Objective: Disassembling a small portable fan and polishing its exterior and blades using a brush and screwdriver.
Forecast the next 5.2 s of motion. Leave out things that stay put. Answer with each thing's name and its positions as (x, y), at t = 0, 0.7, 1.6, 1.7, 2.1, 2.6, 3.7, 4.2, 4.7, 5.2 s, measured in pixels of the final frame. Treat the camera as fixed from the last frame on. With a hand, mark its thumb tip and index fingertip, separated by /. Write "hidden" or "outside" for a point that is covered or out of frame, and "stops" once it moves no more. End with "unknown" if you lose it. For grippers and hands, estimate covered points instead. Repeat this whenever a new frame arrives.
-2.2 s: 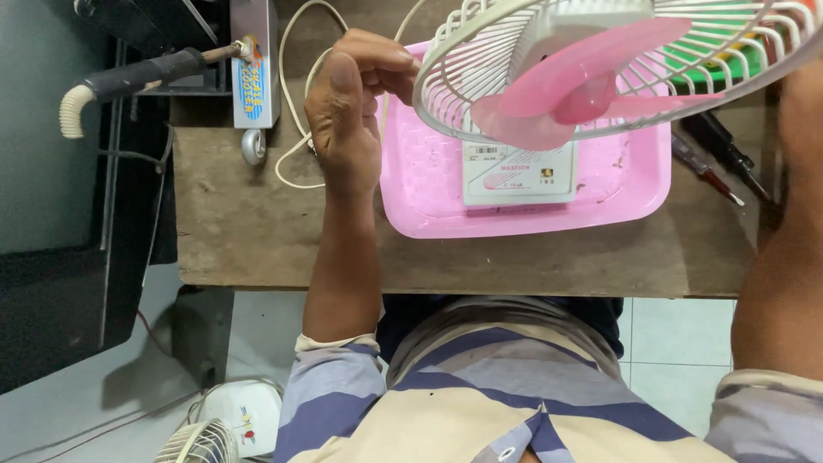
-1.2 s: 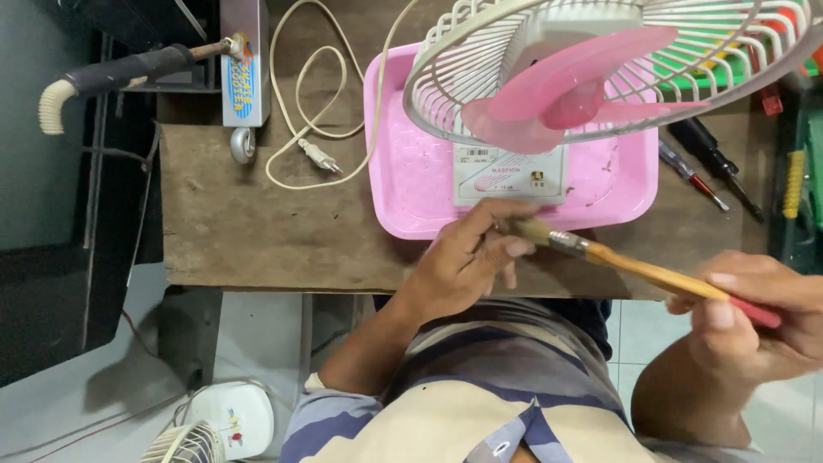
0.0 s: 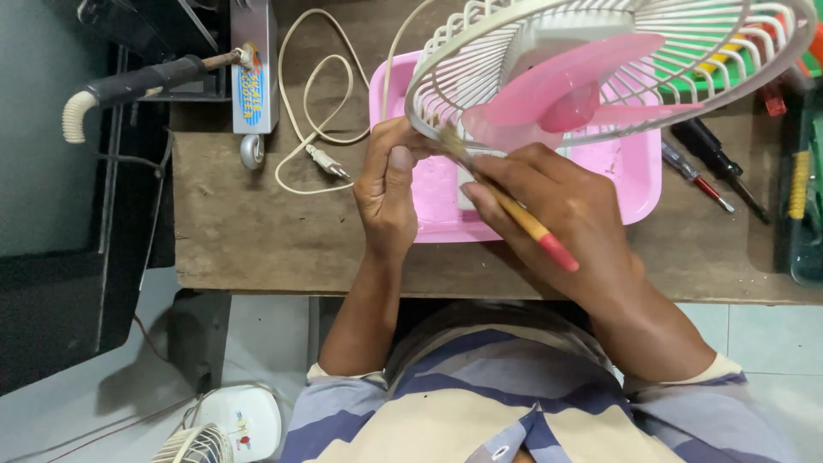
wooden paintbrush with red tip: (507, 202) (510, 206) (554, 225) (567, 235) (617, 206) (607, 222) (750, 236) outside (618, 201) (505, 213)
left hand: (401, 153)/(420, 121) (398, 155)/(416, 120) (401, 156)/(420, 122) (402, 156)/(423, 124) (406, 158)/(424, 126) (410, 158)/(425, 126) (412, 146)/(398, 91) (418, 92)/(429, 27) (397, 100)/(423, 28) (367, 110)/(426, 30)
right hand: (470, 189)/(471, 163) (478, 194)/(483, 171) (525, 205)/(531, 176) (539, 211)/(543, 183) (582, 177)/(588, 156) (581, 198)/(590, 175) (730, 189)/(753, 163) (794, 199)/outside (607, 195)/(641, 140) (471, 194)/(488, 161)

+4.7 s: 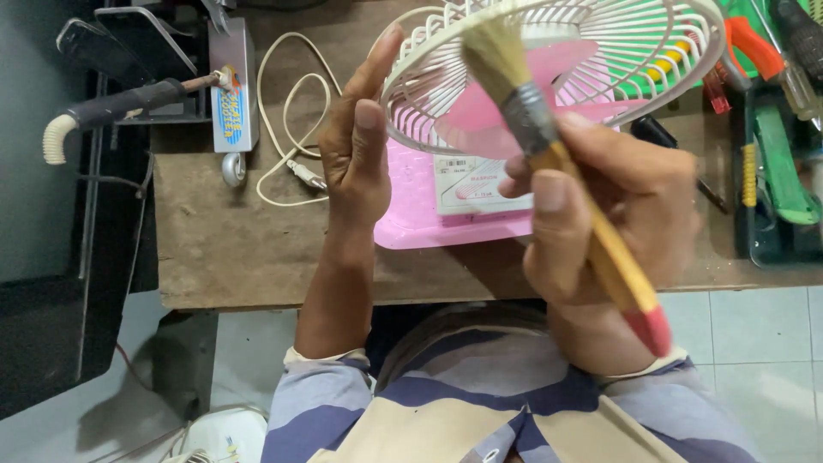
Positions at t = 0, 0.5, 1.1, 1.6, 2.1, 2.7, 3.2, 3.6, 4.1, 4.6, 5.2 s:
wooden paintbrush with red tip: (568, 186) (475, 209) (488, 214) (521, 216) (551, 210) (754, 180) (723, 74) hidden hidden hidden hidden
left hand: (368, 108)/(390, 43) (341, 119)/(393, 45) (381, 111)/(389, 51) (381, 112)/(386, 53) (380, 113)/(385, 53) (363, 111)/(380, 51) (345, 80)/(376, 44) (343, 76)/(376, 47) (349, 84)/(386, 53) (372, 114)/(418, 69) (379, 113)/(423, 88)
right hand: (556, 180)/(585, 132) (443, 193)/(456, 161) (466, 192)/(470, 182) (499, 192)/(499, 170) (526, 187)/(521, 169) (742, 170)/(753, 144) (688, 47)/(712, 63) (662, 33)/(705, 40) (676, 16)/(710, 36) (687, 13)/(731, 21) (672, 192)/(666, 185)

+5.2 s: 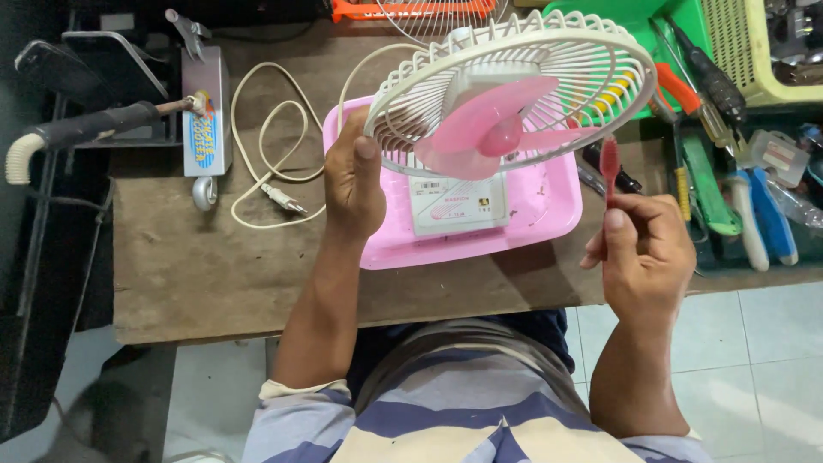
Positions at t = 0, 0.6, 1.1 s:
red toothbrush: (608, 199) (565, 204) (533, 212)
right hand: (621, 209)/(614, 203) (574, 203)/(571, 198) (539, 215)/(541, 208)

